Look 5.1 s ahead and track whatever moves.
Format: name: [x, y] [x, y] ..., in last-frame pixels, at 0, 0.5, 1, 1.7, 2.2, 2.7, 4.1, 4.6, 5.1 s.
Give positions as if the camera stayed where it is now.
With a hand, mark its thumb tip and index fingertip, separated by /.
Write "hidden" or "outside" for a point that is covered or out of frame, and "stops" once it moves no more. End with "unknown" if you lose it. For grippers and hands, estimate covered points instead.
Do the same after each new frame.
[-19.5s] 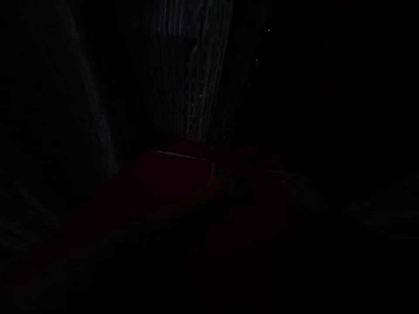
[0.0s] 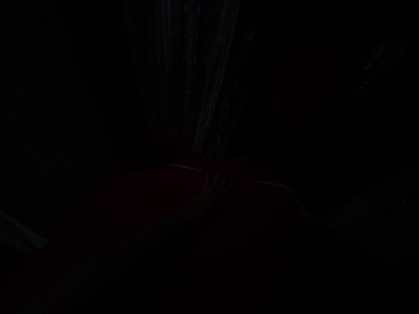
left hand: [241, 196]/[236, 183] [234, 185]/[234, 171] [210, 193]/[208, 179] [205, 189]/[207, 183] stops

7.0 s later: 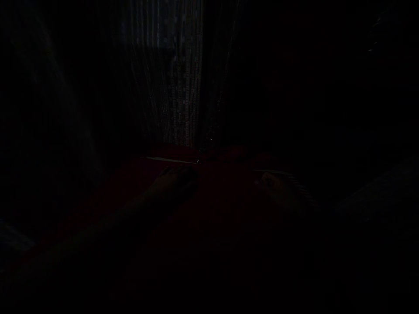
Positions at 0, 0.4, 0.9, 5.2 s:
left hand: [196, 182]/[198, 176] [195, 182]/[198, 175] [195, 182]/[199, 176] [167, 172]/[167, 161]
right hand: [256, 180]/[264, 186] [256, 181]/[263, 187] [255, 182]/[264, 186] [270, 182]/[264, 172]

